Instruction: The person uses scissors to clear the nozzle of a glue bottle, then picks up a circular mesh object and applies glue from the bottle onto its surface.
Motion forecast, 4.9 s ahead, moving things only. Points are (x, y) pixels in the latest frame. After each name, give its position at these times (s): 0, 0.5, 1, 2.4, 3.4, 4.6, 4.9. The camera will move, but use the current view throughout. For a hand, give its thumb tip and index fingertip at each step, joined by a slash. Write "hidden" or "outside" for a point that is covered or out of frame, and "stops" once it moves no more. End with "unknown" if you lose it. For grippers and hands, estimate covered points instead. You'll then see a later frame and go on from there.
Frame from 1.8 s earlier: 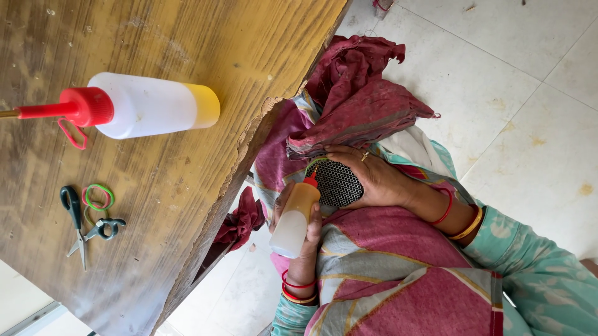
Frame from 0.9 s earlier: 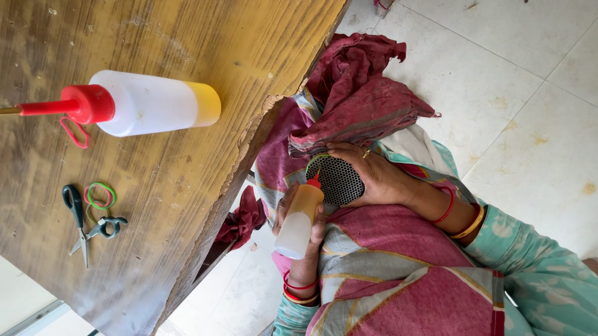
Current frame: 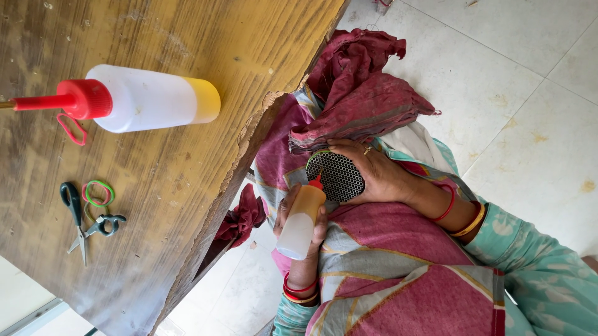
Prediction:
small squeeze bottle of amber glue with red nozzle: (302, 219) (303, 220) (304, 220) (306, 223) (306, 228) (310, 232) (303, 229)
left hand: (319, 205)/(299, 189) (322, 205)/(300, 189) (322, 206)/(300, 190) (325, 209)/(304, 194) (325, 213)/(303, 197) stops

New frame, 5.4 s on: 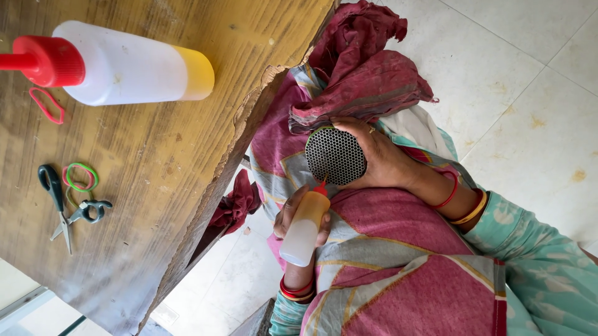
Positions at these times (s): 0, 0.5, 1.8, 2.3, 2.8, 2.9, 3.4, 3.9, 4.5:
small squeeze bottle of amber glue with red nozzle: (306, 225) (308, 228) (295, 231) (288, 201) (294, 203) (296, 204) stops
left hand: (326, 208)/(308, 191) (330, 209)/(310, 194) (320, 218)/(298, 193) (312, 186)/(287, 166) (313, 186)/(293, 170) (315, 186)/(294, 170) stops
right hand: (341, 190)/(338, 123) (341, 189)/(339, 123) (339, 192)/(334, 129) (340, 195)/(332, 135) (341, 197)/(332, 137) (340, 196)/(331, 137) (341, 195)/(333, 136) stops

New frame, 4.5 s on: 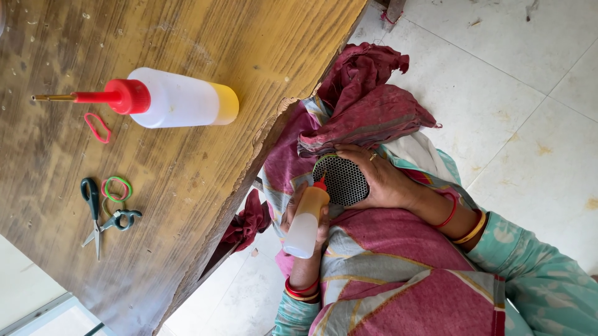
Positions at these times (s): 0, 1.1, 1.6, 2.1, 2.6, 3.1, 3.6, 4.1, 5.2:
small squeeze bottle of amber glue with red nozzle: (306, 219) (308, 225) (310, 226) (309, 229) (269, 304) (317, 223) (316, 227) stops
round honeycomb mesh bundle of dark tubes: (341, 180) (340, 178) (341, 178) (341, 179) (277, 282) (347, 175) (346, 173) (344, 173) hidden
left hand: (324, 205)/(304, 186) (327, 210)/(307, 191) (328, 212)/(308, 193) (325, 214)/(305, 195) (313, 222)/(294, 204) (334, 207)/(314, 189) (336, 210)/(314, 193) stops
right hand: (345, 209)/(341, 152) (344, 208)/(340, 150) (345, 208)/(341, 150) (345, 208)/(343, 151) (299, 307)/(266, 259) (350, 206)/(348, 149) (349, 202)/(347, 144) (348, 201)/(345, 145) unknown

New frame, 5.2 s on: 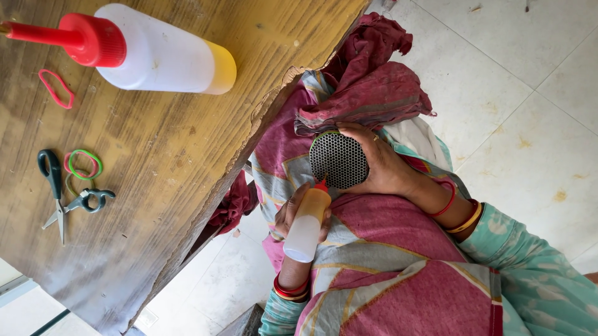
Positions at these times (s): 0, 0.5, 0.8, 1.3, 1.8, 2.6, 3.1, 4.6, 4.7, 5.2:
small squeeze bottle of amber glue with red nozzle: (307, 222) (306, 224) (306, 226) (306, 228) (306, 230) (311, 228) (307, 229) (302, 204) stops
left hand: (329, 204)/(305, 185) (328, 206)/(307, 187) (328, 208)/(307, 189) (330, 210)/(307, 190) (330, 212)/(307, 192) (335, 212)/(311, 189) (331, 214)/(312, 192) (321, 189)/(299, 169) stops

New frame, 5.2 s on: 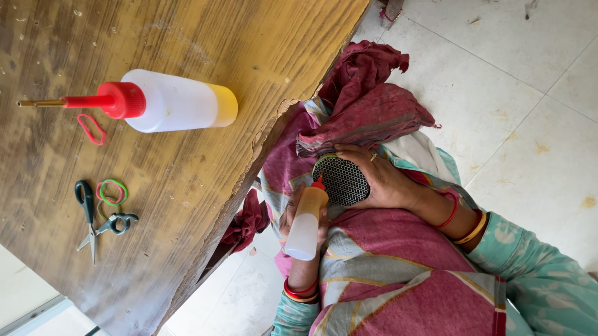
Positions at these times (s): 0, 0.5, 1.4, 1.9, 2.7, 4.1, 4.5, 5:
small squeeze bottle of amber glue with red nozzle: (306, 220) (307, 222) (309, 224) (309, 226) (310, 230) (310, 235) stops
left hand: (323, 204)/(303, 187) (324, 207)/(304, 189) (326, 208)/(305, 191) (326, 212)/(306, 192) (329, 213)/(307, 195) (326, 219)/(308, 201) stops

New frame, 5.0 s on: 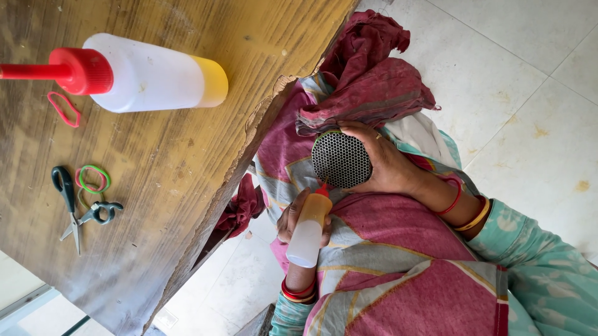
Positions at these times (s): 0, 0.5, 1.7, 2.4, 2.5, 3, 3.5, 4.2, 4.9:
small squeeze bottle of amber glue with red nozzle: (309, 227) (309, 228) (314, 225) (289, 210) (292, 207) (295, 206) (297, 209) stops
left hand: (325, 211)/(306, 192) (327, 213)/(307, 193) (334, 212)/(312, 190) (308, 201)/(285, 176) (310, 196)/(288, 173) (311, 192)/(291, 170) (314, 195)/(293, 172) stops

